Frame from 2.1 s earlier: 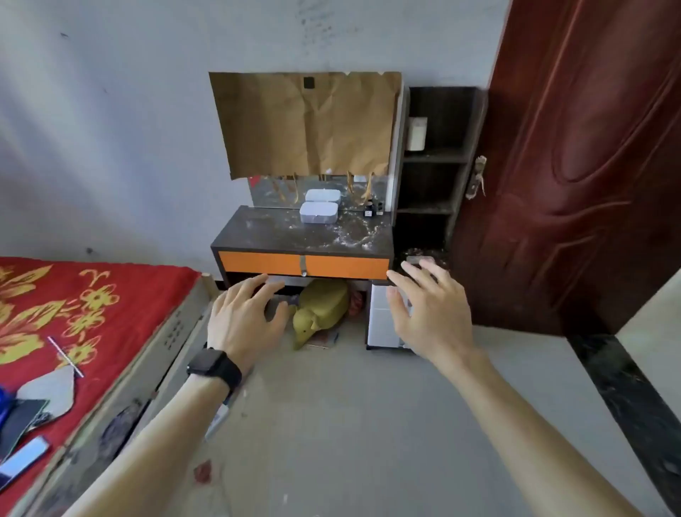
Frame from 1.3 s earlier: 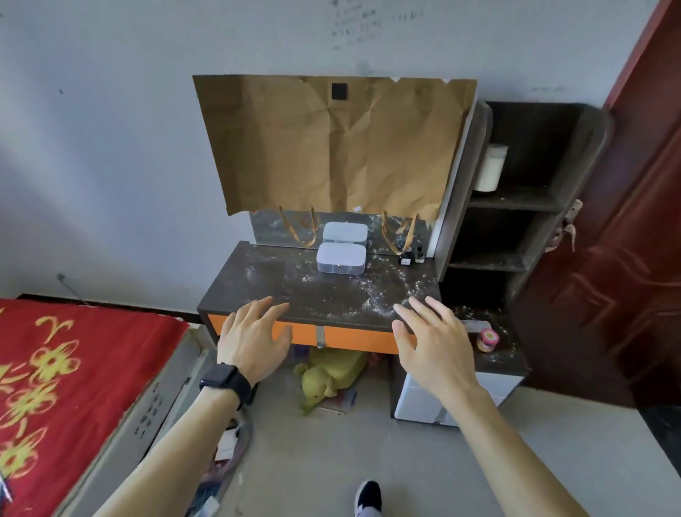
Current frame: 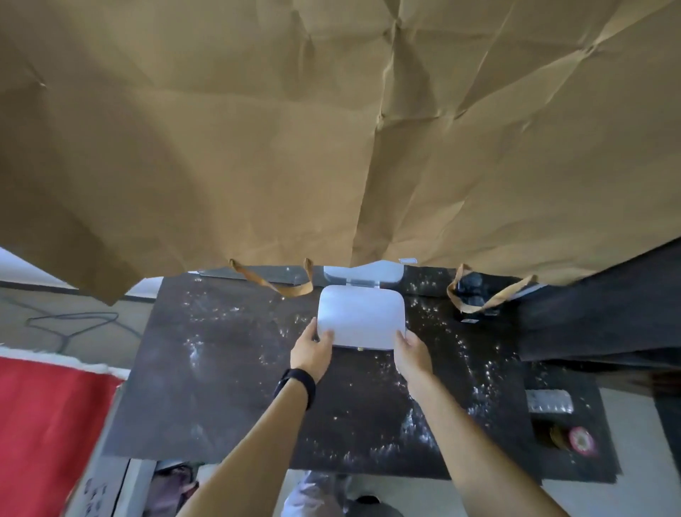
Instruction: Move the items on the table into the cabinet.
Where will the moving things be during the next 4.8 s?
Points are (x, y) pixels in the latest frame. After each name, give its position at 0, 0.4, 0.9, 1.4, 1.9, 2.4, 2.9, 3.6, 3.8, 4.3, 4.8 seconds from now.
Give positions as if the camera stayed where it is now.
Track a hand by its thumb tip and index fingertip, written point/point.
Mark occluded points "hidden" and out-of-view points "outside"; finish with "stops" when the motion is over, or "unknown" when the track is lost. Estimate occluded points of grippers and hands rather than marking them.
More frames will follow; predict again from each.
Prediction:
white rounded plastic box: (362, 317) (380, 325) (549, 426) outside (642, 333) (641, 336) (645, 341) stops
flat clear plastic case: (549, 401) (549, 401) (549, 401) (549, 401) (549, 401) (549, 401) (549, 401) (585, 419) (624, 412) (636, 356) (614, 343)
small jar with pink flower lid: (572, 439) (572, 439) (572, 439) (572, 439) (572, 439) (572, 439) (578, 441) (590, 454) (648, 458) outside (652, 338)
left hand: (330, 327)/(327, 316) (357, 339)/(336, 319) (514, 440)/(492, 390) outside outside outside (571, 444)/(562, 407) (567, 417)/(554, 404) (601, 419)/(588, 410) (636, 374)/(625, 390) (606, 353)/(621, 374)
right hand: (398, 329)/(397, 332) (409, 350)/(416, 340) (558, 458)/(585, 451) outside (660, 346)/(667, 346) (649, 360)/(644, 348) (591, 456)/(604, 432) (592, 464)/(611, 442) (652, 468)/(671, 444) outside (648, 358)/(658, 319)

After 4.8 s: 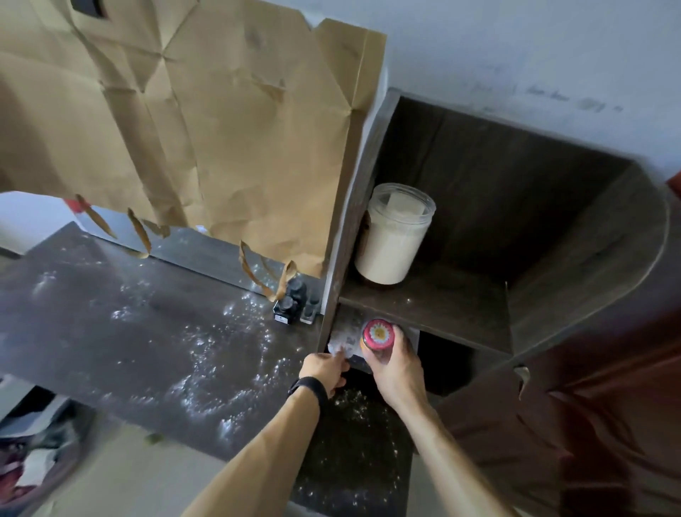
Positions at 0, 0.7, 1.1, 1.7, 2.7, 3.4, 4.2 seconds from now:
black ink bottle: (285, 310) (285, 310) (285, 310) (288, 308) (170, 346) (408, 404) (438, 356)
small glass bottle with black cap: (310, 310) (310, 310) (310, 310) (310, 310) (299, 317) (455, 495) (454, 463)
left hand: (342, 345)/(348, 366) (340, 339)/(347, 356) (289, 367)/(280, 367) (286, 321)/(282, 296) (176, 354)/(167, 332) (414, 425)/(408, 385) (426, 404)/(433, 367)
right hand: (363, 349)/(390, 325) (362, 358)/(389, 331) (316, 406)/(329, 383) (267, 410)/(297, 385) (290, 317)/(303, 325) (441, 488)/(441, 496) (442, 452)/(450, 462)

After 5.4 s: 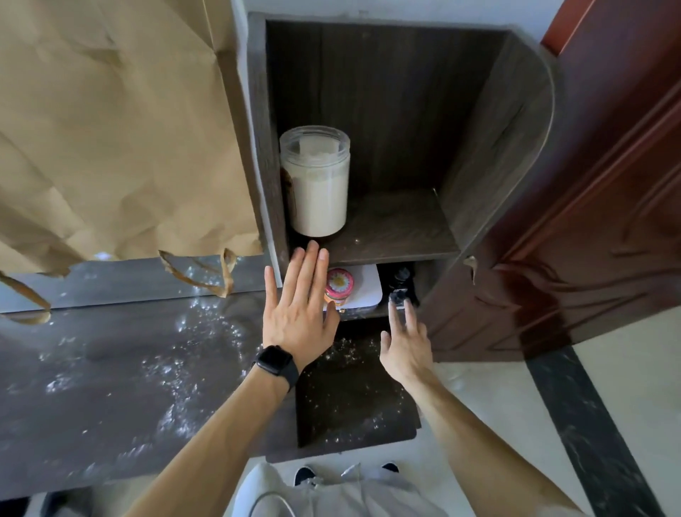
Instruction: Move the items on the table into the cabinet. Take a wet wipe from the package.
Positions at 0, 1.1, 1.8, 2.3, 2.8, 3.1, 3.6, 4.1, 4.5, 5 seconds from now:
left hand: (330, 303)/(318, 249) (332, 320)/(323, 259) outside outside outside outside outside outside outside outside
right hand: (385, 331)/(394, 300) (426, 344)/(425, 317) outside unknown

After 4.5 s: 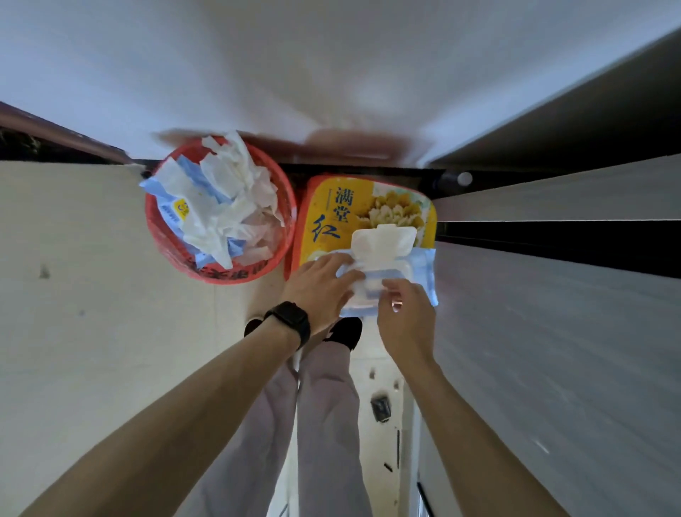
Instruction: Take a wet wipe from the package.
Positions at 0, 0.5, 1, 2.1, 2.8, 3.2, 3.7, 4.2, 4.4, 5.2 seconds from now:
blue wet wipe package with flip lid: (375, 279) (371, 281) (374, 283) (376, 285) (379, 280) (387, 283) (383, 281) (387, 281) (383, 281) (394, 286)
white wet wipe: hidden hidden hidden hidden (417, 299) (461, 343) (381, 348) (391, 347) (396, 346) (401, 361)
left hand: (350, 288)/(361, 273) (360, 299)/(361, 269) (360, 298)/(361, 266) (359, 297)/(360, 266) (358, 297)/(362, 269) (366, 305)/(348, 266) (374, 288)/(370, 292) (401, 314)/(390, 282) (396, 326)/(389, 289) (396, 274)/(406, 258)
right hand: (388, 293)/(381, 283) (392, 288)/(385, 279) (388, 293)/(387, 291) (409, 292)/(409, 296) (430, 303)/(428, 314) (502, 333)/(493, 341) (392, 322)/(385, 283) (415, 323)/(411, 299) (400, 328)/(410, 292) (412, 327)/(419, 295)

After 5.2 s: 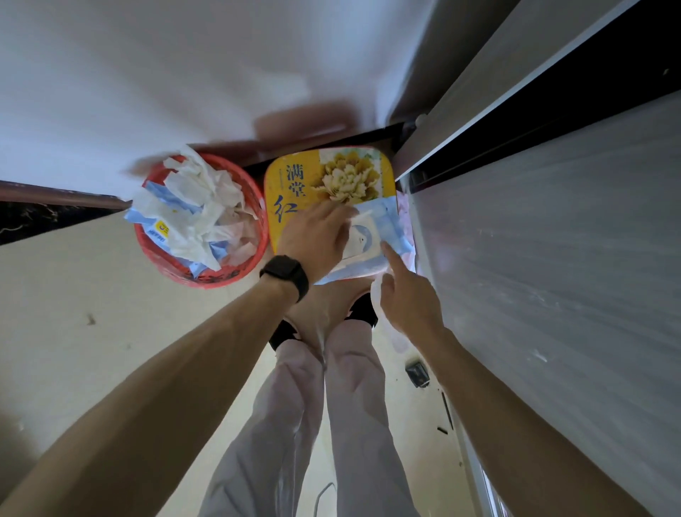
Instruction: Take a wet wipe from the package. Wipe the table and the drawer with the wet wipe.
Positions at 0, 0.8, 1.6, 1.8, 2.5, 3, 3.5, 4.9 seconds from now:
blue wet wipe package with flip lid: (354, 239) (304, 295) hidden hidden hidden hidden hidden hidden
white wet wipe: (381, 309) (366, 375) hidden hidden hidden outside outside outside
left hand: (344, 225)/(353, 208) (348, 384)/(334, 369) unknown
right hand: (383, 274)/(384, 242) (375, 331)/(375, 290) unknown

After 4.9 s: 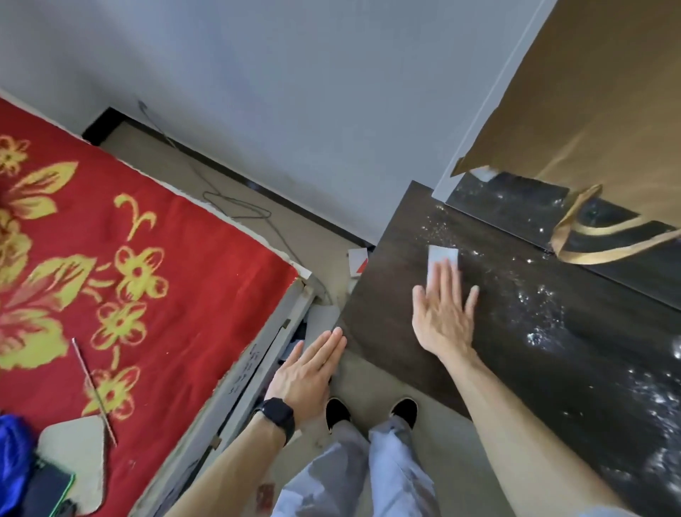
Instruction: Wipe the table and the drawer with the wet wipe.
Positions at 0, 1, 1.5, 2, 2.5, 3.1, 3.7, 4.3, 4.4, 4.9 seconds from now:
white wet wipe: (443, 264) (417, 202) (425, 239) (416, 281) (386, 313) (332, 304) (350, 276) (522, 365) (468, 350) (584, 402)
left hand: (321, 381)/(340, 337) (372, 307)/(376, 272) (373, 307)/(375, 272) (372, 309)/(374, 275) (339, 364)/(345, 325) (315, 360)/(323, 322) (315, 346)/(326, 316) (406, 360)/(420, 324) (410, 361)/(422, 325) (462, 387)/(462, 343)
right hand: (421, 290)/(439, 266) (402, 226)/(417, 202) (403, 269)/(423, 242) (393, 316)/(413, 288) (363, 352)/(383, 319) (336, 342)/(329, 308) (353, 308)/(346, 277) (487, 382)/(520, 368) (441, 381)/(465, 354) (542, 419)/(578, 404)

